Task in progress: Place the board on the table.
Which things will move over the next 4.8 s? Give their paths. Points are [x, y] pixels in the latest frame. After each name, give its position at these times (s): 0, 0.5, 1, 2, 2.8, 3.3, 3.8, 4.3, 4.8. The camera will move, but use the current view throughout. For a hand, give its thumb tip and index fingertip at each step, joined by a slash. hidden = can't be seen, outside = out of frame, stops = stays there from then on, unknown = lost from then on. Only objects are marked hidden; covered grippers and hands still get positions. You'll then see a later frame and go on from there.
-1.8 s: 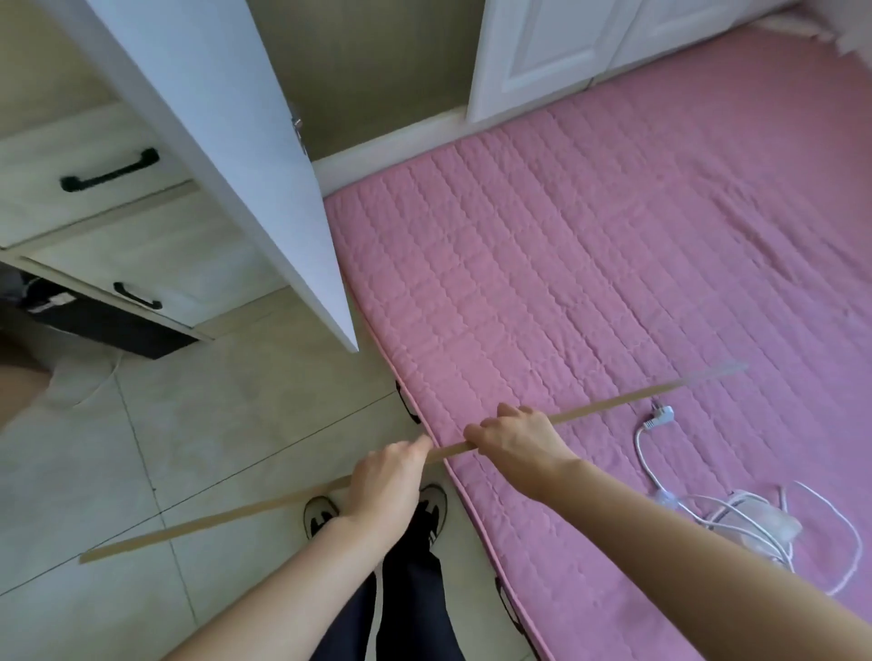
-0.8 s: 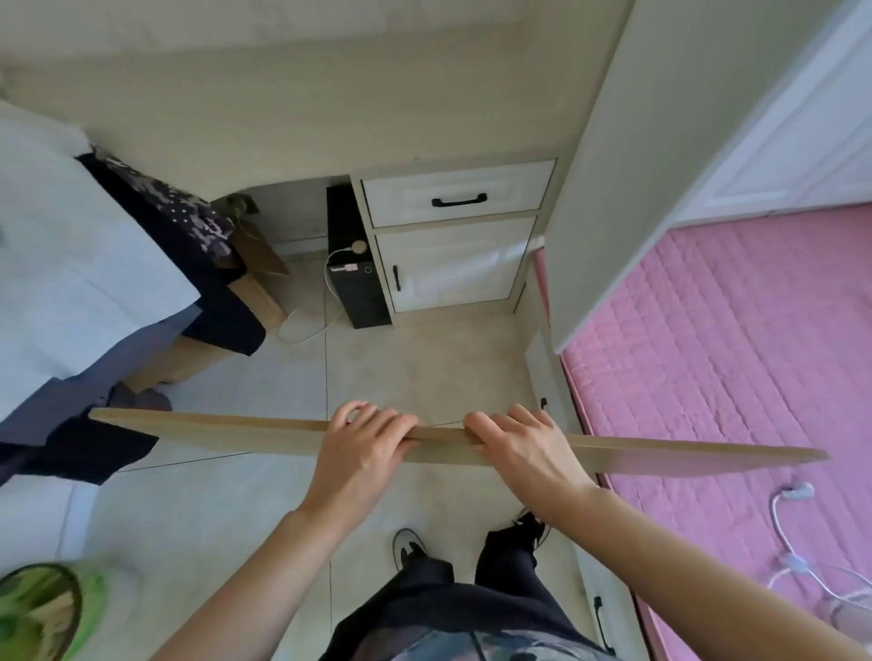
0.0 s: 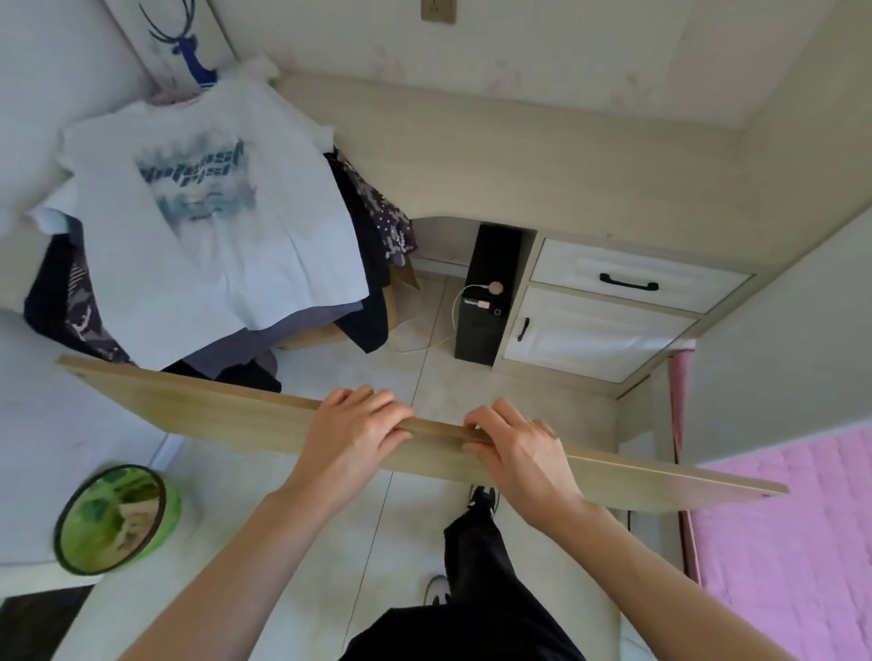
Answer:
long wooden board: [425, 447] [444, 298] [498, 192] [539, 90] [543, 100] [524, 139] [510, 168] stops
left hand: [410, 435]/[407, 423] [432, 275]/[430, 266] [482, 157]/[478, 159] [531, 50]/[530, 62] [531, 65]/[528, 63] [499, 116]/[504, 86] [487, 153]/[486, 138] [482, 155]/[479, 141] [471, 158]/[468, 146]
right hand: [474, 440]/[471, 429] [478, 278]/[476, 267] [524, 167]/[518, 159] [565, 63]/[563, 60] [564, 61]/[561, 61] [535, 110]/[546, 93] [526, 137]/[536, 129] [535, 113]/[538, 113] [549, 166]/[549, 163]

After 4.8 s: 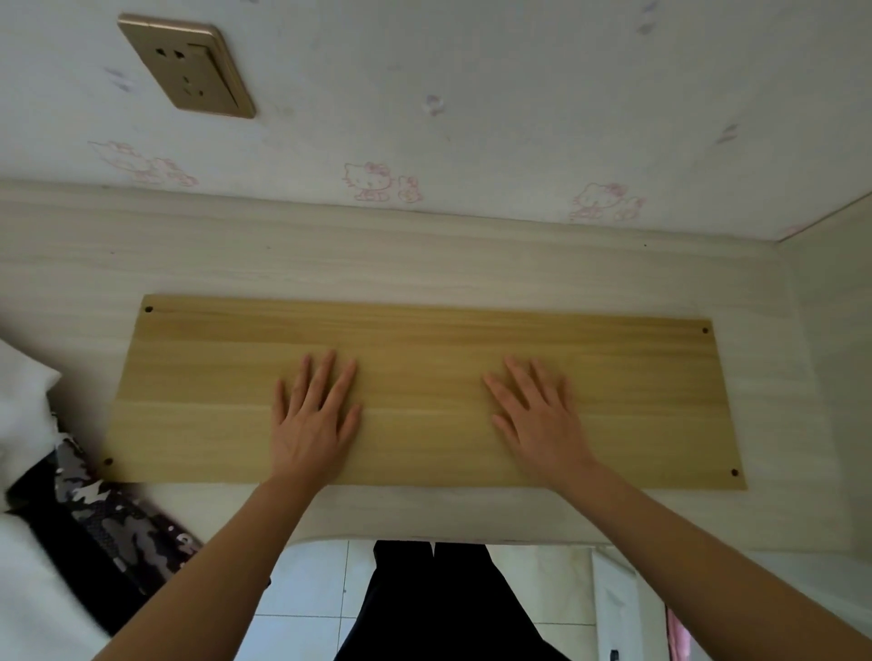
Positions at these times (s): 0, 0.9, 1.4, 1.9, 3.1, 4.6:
long wooden board: [425, 393] [408, 364] [400, 366] [397, 368] [397, 368] hidden
left hand: [354, 405]/[346, 363] [319, 373]/[309, 331] [311, 382]/[302, 342] [313, 383]/[306, 345] outside outside
right hand: [494, 416]/[493, 381] [458, 394]/[462, 350] [453, 393]/[458, 354] [484, 436]/[502, 393] outside outside

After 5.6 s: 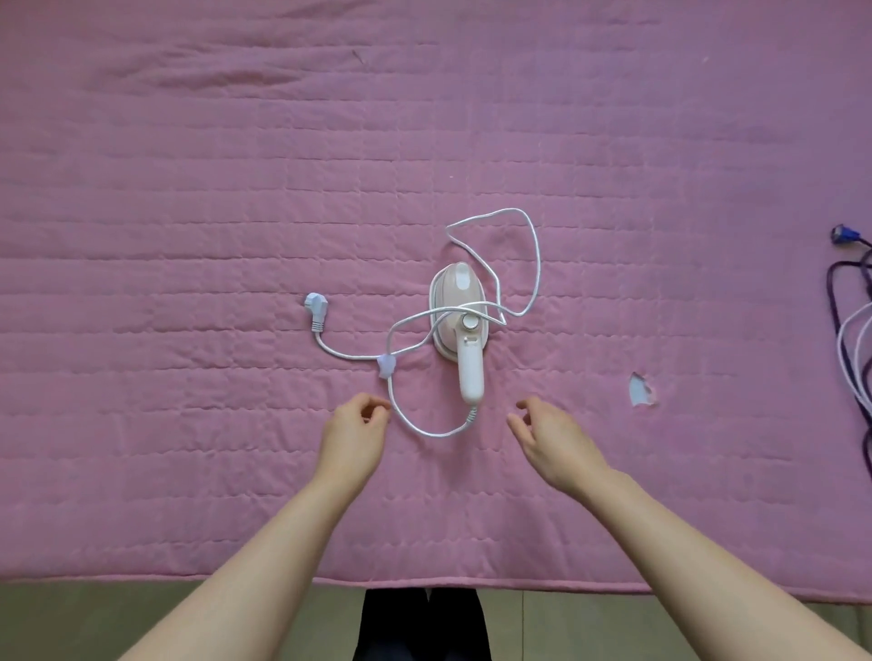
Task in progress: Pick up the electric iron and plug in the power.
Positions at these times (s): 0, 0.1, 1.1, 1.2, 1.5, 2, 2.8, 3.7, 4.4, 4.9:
small cream electric iron: [463, 324] [463, 324] [463, 324] [463, 324] [463, 324] [463, 324] [463, 324] [462, 323] [463, 316] [480, 332]
cream iron resting base: [452, 319] [452, 319] [452, 319] [452, 319] [452, 319] [452, 319] [452, 319] [452, 319] [447, 318] [454, 349]
white power cord with plug: [422, 327] [420, 331] [439, 322] [438, 333] [423, 370] [404, 394] [372, 412] [401, 356] [413, 360] [426, 382]
left hand: [378, 413]/[395, 413] [379, 392]/[394, 393] [401, 316]/[437, 332] [395, 314]/[436, 334] [374, 331]/[392, 333] [370, 345]/[373, 365] [370, 388]/[366, 391] [397, 322]/[400, 327] [429, 333]/[432, 329] [444, 351]/[431, 349]
right hand: [510, 414]/[519, 404] [510, 382]/[523, 375] [488, 299]/[479, 287] [486, 304]/[485, 291] [497, 320]/[484, 325] [467, 341]/[452, 358] [367, 457]/[356, 442] [463, 359]/[486, 350] [452, 356]/[462, 360] [484, 379]/[482, 389]

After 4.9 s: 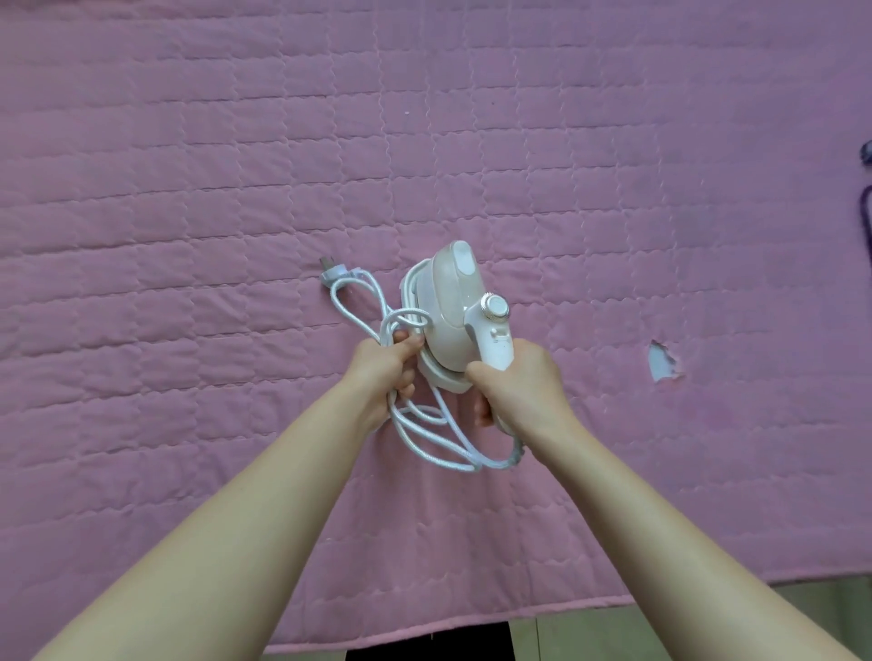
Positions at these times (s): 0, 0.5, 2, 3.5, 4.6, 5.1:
small cream electric iron: [467, 311] [480, 359] hidden hidden hidden hidden
cream iron resting base: [433, 334] [426, 379] hidden hidden hidden hidden
white power cord with plug: [402, 375] [386, 469] hidden hidden hidden hidden
left hand: [420, 341]/[403, 341] [406, 402]/[381, 412] unknown
right hand: [481, 378]/[480, 391] [523, 484]/[532, 471] unknown

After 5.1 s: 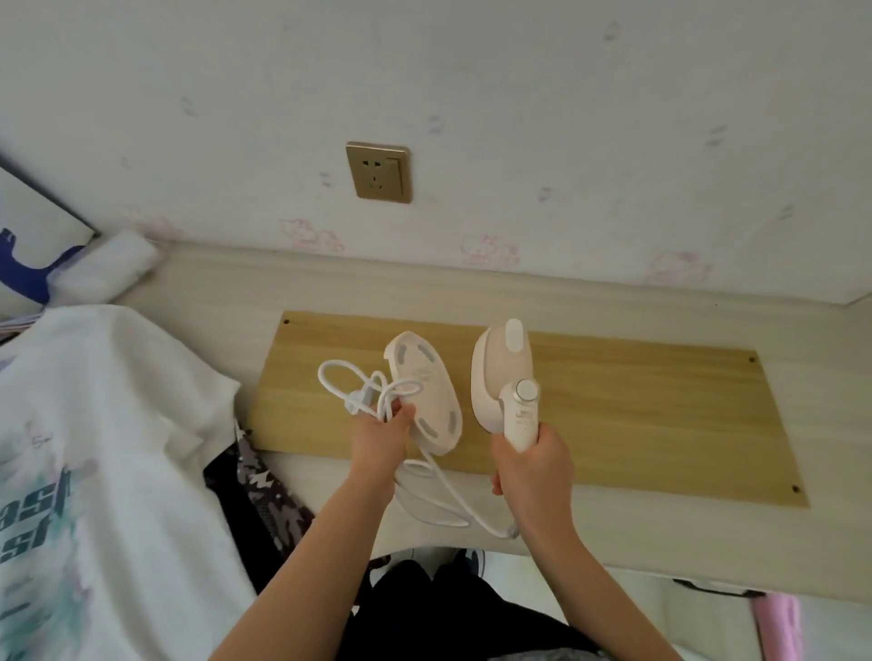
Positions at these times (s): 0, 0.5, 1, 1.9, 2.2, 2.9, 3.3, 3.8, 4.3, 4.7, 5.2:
small cream electric iron: [507, 384] [529, 386] [519, 389] [494, 386] [490, 384] [488, 383] [488, 386] [489, 409] stops
cream iron resting base: [425, 391] [472, 387] [479, 381] [463, 398] stops
white power cord with plug: [392, 429] [426, 414] [429, 410] [368, 404] [362, 396] [334, 386] [339, 381] [347, 373] stops
left hand: [410, 409]/[411, 417] [449, 398]/[450, 405] [461, 402]/[463, 403] [380, 384]/[384, 395] [371, 372]/[373, 390] [345, 354]/[354, 368] [354, 353]/[359, 367] [356, 354]/[359, 349] [330, 352]/[355, 366] [308, 345]/[327, 348] [317, 352]/[311, 349]
right hand: [500, 440]/[505, 439] [518, 429]/[527, 432] [507, 434]/[518, 434] [486, 432]/[496, 433] [478, 427]/[490, 426] [476, 421]/[489, 421] [486, 412]/[511, 410] [371, 395]/[374, 398] [426, 316]/[414, 320] [435, 291]/[415, 294] [407, 264]/[391, 267]

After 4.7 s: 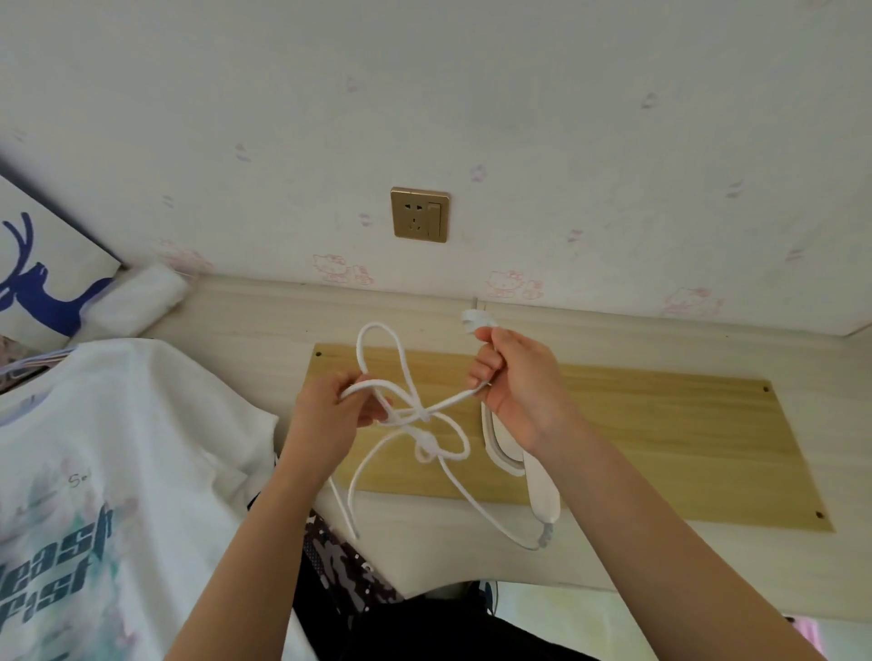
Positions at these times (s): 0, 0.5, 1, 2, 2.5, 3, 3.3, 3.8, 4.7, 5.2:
white power cord with plug: [409, 416] [411, 417] [407, 369] [410, 373] [408, 375] [398, 362] [398, 367] [390, 374] stops
left hand: [364, 384]/[384, 387] [377, 393]/[372, 390] [406, 426]/[394, 422] [388, 263]/[408, 255] [400, 254]/[408, 239] [400, 253]/[401, 240] [398, 247]/[397, 232] [404, 244]/[402, 225] [407, 236]/[404, 222] [403, 230]/[403, 219]
right hand: [491, 332]/[475, 337] [469, 309]/[457, 313] [424, 244]/[419, 229] [432, 308]/[416, 310] [429, 308]/[417, 312] [406, 252]/[415, 240] [413, 244]/[412, 235] [408, 242]/[419, 228] [417, 230]/[419, 222] [416, 228]/[423, 224]

